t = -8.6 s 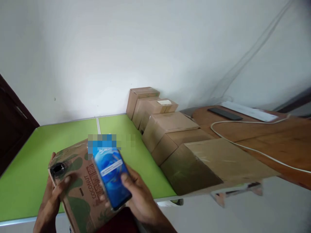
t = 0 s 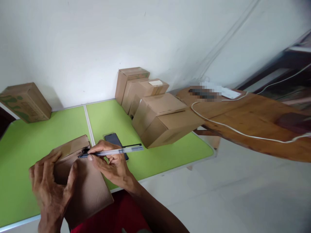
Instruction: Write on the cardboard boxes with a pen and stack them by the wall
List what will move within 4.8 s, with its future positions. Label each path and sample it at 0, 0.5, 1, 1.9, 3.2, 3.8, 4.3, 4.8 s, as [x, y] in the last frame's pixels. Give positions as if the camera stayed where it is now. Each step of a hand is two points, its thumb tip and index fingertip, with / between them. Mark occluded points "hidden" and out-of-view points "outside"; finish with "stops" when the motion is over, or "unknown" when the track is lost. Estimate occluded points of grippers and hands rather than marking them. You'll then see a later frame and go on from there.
plain cardboard box with black scribble: [83, 181] [81, 181] [80, 178] [80, 184] [80, 184] [76, 183] [57, 170] [35, 142]
gray and black pen: [112, 152] [98, 129] [98, 147] stops
black smartphone: [116, 145] [116, 145] [116, 144] [119, 171] [120, 149] stops
left hand: [73, 161]/[62, 154] [70, 164]/[58, 155] [68, 164]/[57, 156] [72, 164]/[62, 157] [66, 170]/[52, 160] [63, 172]/[45, 159] [21, 179]/[39, 161] [19, 148]/[23, 146]
right hand: [85, 158]/[87, 158] [97, 142]/[99, 145] [103, 150]/[107, 145] [123, 188]/[111, 169] [122, 147]/[123, 150] [123, 152]/[124, 144] [75, 178]/[72, 151] [50, 151]/[51, 132]

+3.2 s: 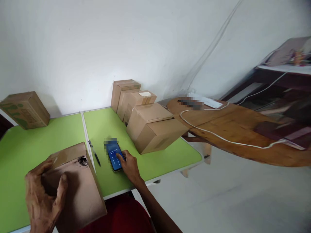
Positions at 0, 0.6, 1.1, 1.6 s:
plain cardboard box with black scribble: [75, 188] [72, 186] [54, 175] [33, 148]
left hand: [63, 173]/[50, 163] [59, 175]/[43, 163] [18, 183]/[36, 166] [18, 153]/[20, 152]
right hand: [117, 153]/[118, 156] [118, 159]/[119, 151] [71, 184]/[69, 157] [47, 157]/[49, 138]

